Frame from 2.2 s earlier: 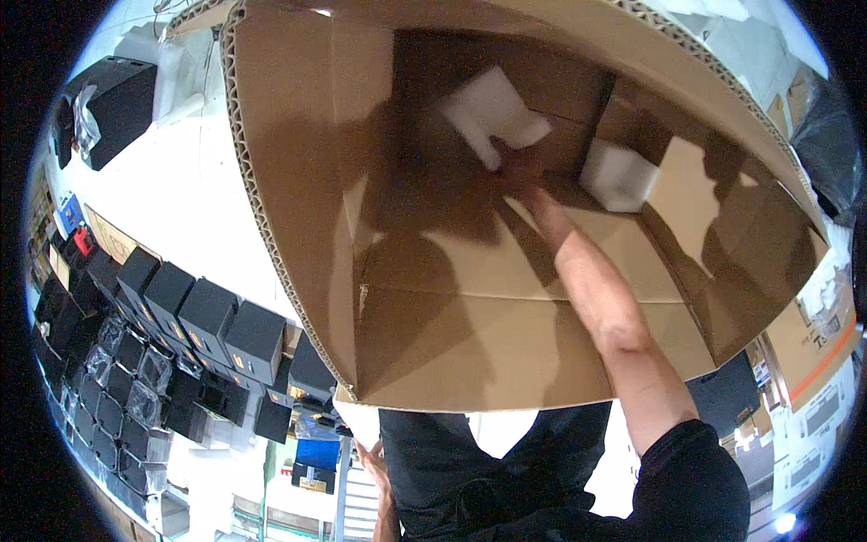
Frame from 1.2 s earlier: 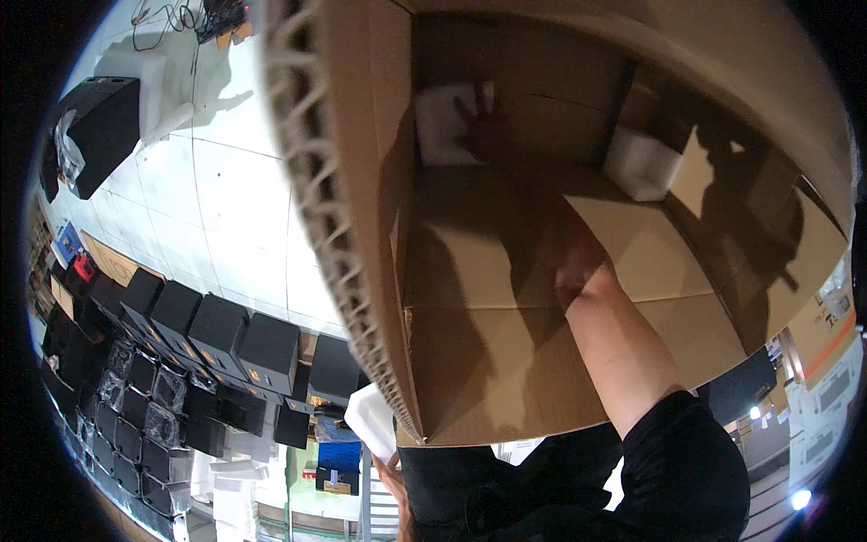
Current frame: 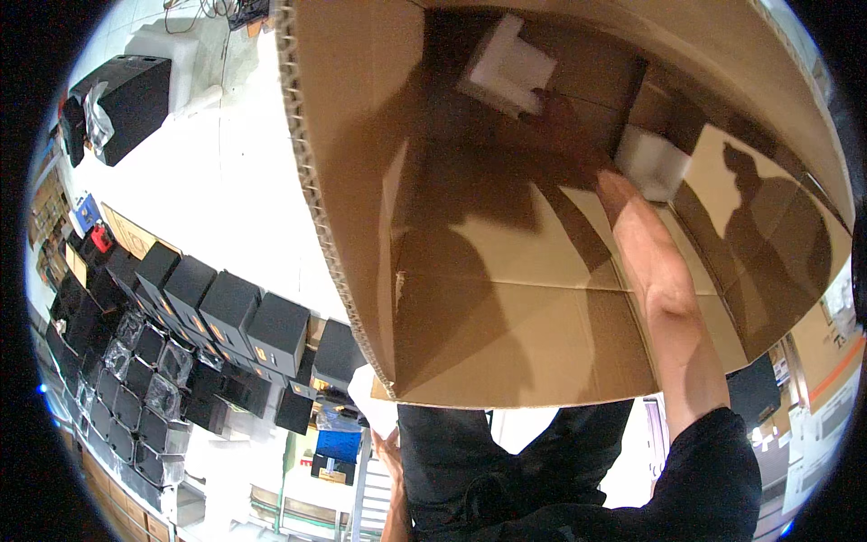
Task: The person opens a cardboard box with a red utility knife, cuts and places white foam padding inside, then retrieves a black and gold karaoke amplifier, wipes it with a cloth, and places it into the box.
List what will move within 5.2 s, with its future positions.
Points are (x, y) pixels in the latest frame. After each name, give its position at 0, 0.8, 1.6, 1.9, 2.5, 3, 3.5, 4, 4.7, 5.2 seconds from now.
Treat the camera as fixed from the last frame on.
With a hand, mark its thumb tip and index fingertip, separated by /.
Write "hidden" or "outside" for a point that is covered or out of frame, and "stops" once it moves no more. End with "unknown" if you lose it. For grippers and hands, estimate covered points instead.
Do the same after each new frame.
white foam corner block: (507, 68) (495, 126) (497, 89) (471, 126) (492, 124) stops
white foam corner block: (371, 398) (370, 394) (375, 389) (375, 388) (335, 393) hidden hidden (767, 224) (677, 106) (667, 104)
white foam corner block: hidden hidden hidden hidden (385, 429) hidden hidden (742, 400) (471, 52) (467, 50)
left hand: (387, 432)/(373, 419) (378, 435)/(375, 422) (406, 430)/(381, 417) (398, 430)/(378, 417) (358, 428)/(332, 418) outside (638, 520)/(670, 495) (585, 364)/(491, 364) (436, 41)/(396, 20) (429, 39)/(404, 42)
right hand: (525, 114)/(523, 105) (514, 155)/(516, 155) (515, 149)/(511, 128) (497, 156)/(500, 154) (560, 177)/(552, 167) (784, 421)/(833, 358) unknown

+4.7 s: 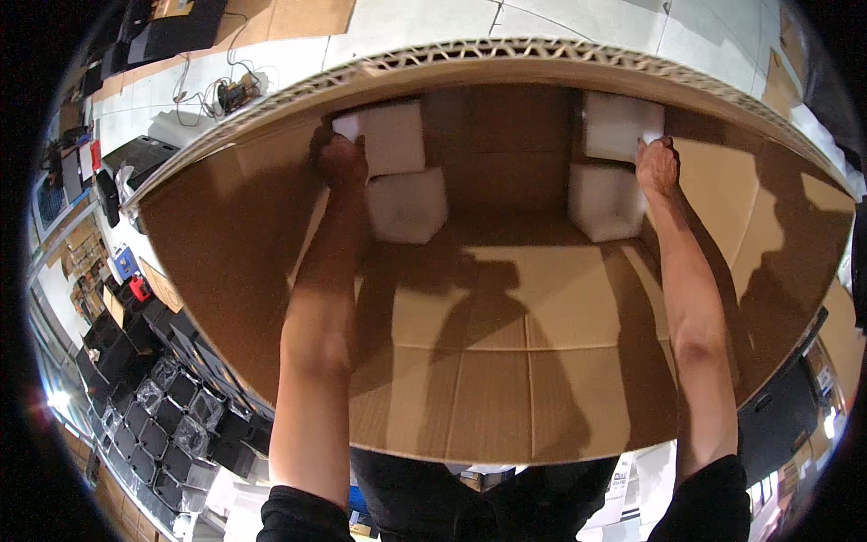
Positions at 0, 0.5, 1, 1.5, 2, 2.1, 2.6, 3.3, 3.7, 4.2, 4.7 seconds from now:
white foam corner block: (622, 127) (616, 128) (619, 129) (652, 138) stops
left hand: (363, 133)/(327, 121) (364, 129)/(345, 136) (404, 180)/(402, 143) (470, 270)/(451, 244) (494, 439)/(470, 405) (495, 406)/(473, 372) (525, 396)/(513, 382) (756, 423)/(759, 401) (743, 350)/(743, 337) (731, 385)/(719, 376) (716, 420)/(703, 410)
right hand: (643, 141)/(649, 156) (649, 141)/(650, 144) (619, 155)/(617, 128) (573, 232)/(590, 216) (760, 404)/(757, 393) (744, 415)/(738, 406) (508, 453)/(508, 451) (713, 497)/(707, 490) (737, 488)/(731, 482) unknown

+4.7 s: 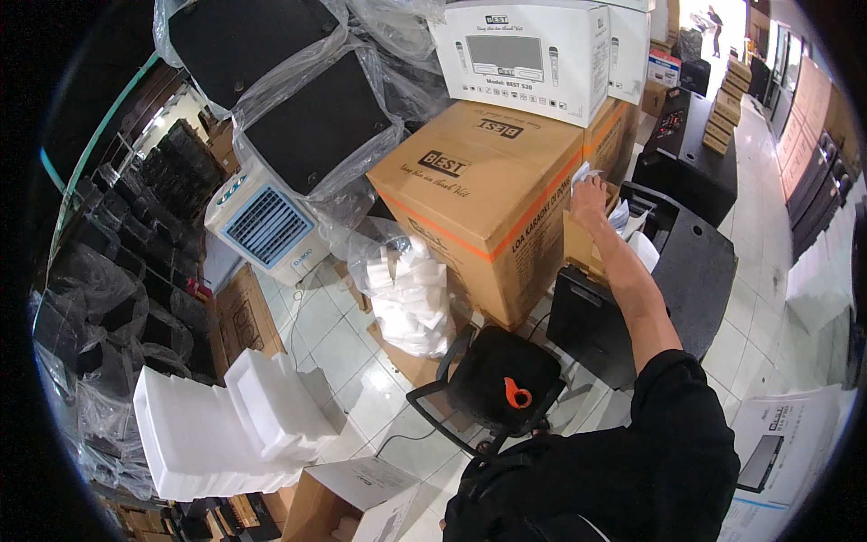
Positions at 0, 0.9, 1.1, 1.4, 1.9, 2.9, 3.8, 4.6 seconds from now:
printed paper sheet: (584, 176) (416, 376) (414, 429) (403, 473) (406, 504) (333, 523) (388, 501) (363, 517)
left hand: (454, 493)/(454, 497) (409, 429)/(413, 410) (415, 449)/(421, 441) (406, 469)/(414, 462) (420, 533)/(423, 524) outside outside outside
right hand: (578, 196)/(583, 187) (448, 428)/(440, 416) (447, 484)/(442, 469) (467, 455)/(478, 451) (445, 461)/(441, 459) (334, 493)/(339, 491) (393, 482)/(395, 472) (374, 487)/(374, 477)

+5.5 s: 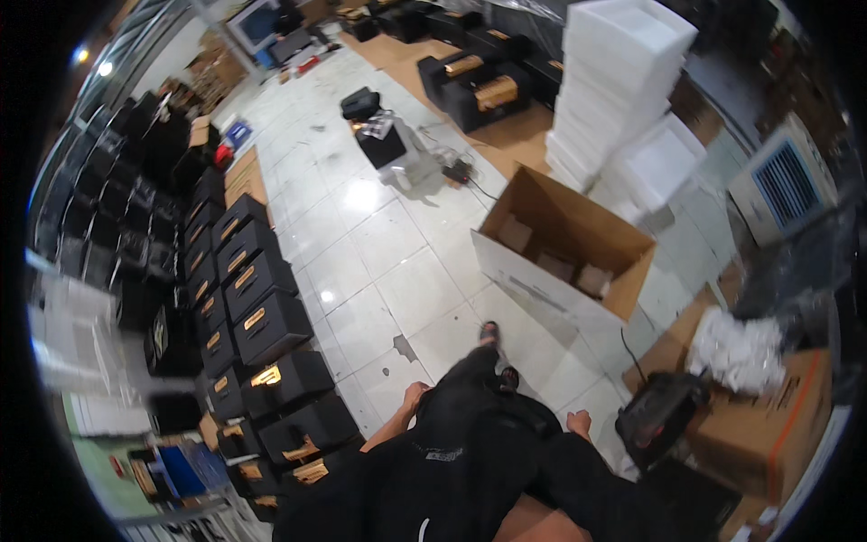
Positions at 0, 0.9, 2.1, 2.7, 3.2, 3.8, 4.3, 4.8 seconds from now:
black zippered case: (360, 104) (360, 104) (360, 104) (364, 107) (353, 112) (351, 186) (442, 231) (553, 246)
left hand: (437, 380)/(432, 383) (337, 368)/(341, 371) (351, 137)/(353, 130) (365, 126)/(375, 105) (350, 114)/(359, 127) (362, 172)/(361, 200) (451, 224)/(448, 261) (352, 209)/(354, 215)
right hand: (574, 403)/(580, 407) (443, 261)/(452, 262) (402, 246)/(402, 252) (296, 233)/(295, 241) (327, 192)/(332, 201) (343, 203)/(359, 227) (428, 245)/(443, 263) (546, 244)/(570, 264)

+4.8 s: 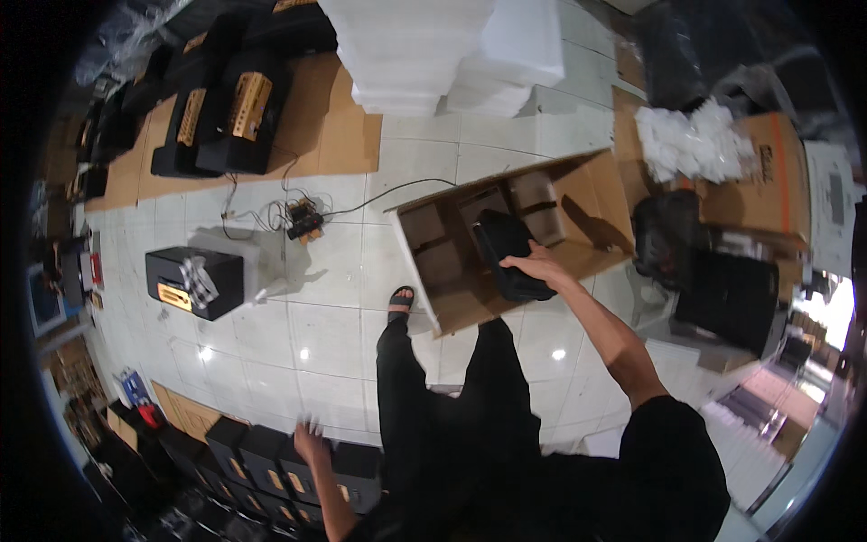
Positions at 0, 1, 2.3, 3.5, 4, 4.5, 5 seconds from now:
black zippered case: (512, 255) (492, 214) hidden hidden hidden hidden hidden
black and white checkered cloth: (198, 280) (198, 280) (198, 280) (198, 280) (199, 279) (205, 294) (168, 275)
left hand: (311, 421)/(315, 415) (464, 451)/(466, 454) unknown
right hand: (506, 264)/(533, 240) (515, 243)/(520, 237) (358, 336)/(369, 332) (263, 413)/(269, 411) (205, 284)/(199, 275) (204, 293)/(211, 291) (170, 287)/(170, 279)

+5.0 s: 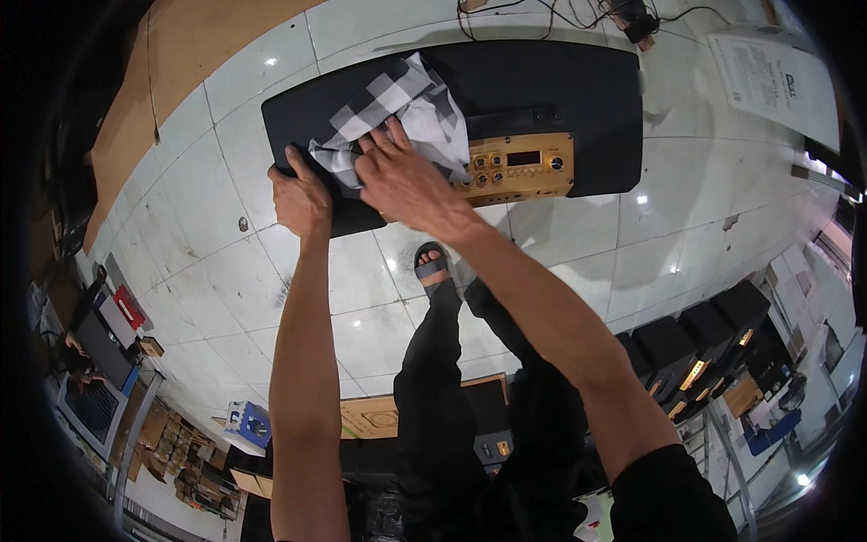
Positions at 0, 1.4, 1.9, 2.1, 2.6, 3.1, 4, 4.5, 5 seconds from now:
black and white checkered cloth: (400, 125) (422, 84) (435, 87) (439, 83) (445, 81) (622, 91) (613, 144) (600, 155) (537, 154)
left hand: (291, 148)/(277, 174) (298, 150)/(275, 166) (304, 140)/(285, 160) (302, 140)/(285, 159) (303, 140)/(287, 158) (303, 141)/(285, 160) (298, 141)/(271, 156) stops
right hand: (380, 176)/(380, 150) (450, 134)/(422, 108) (425, 139)/(411, 104) (440, 132)/(428, 95) (436, 127)/(434, 93) (605, 101)/(613, 72) (597, 156)/(620, 122) (583, 164)/(594, 135) (523, 158)/(538, 136)

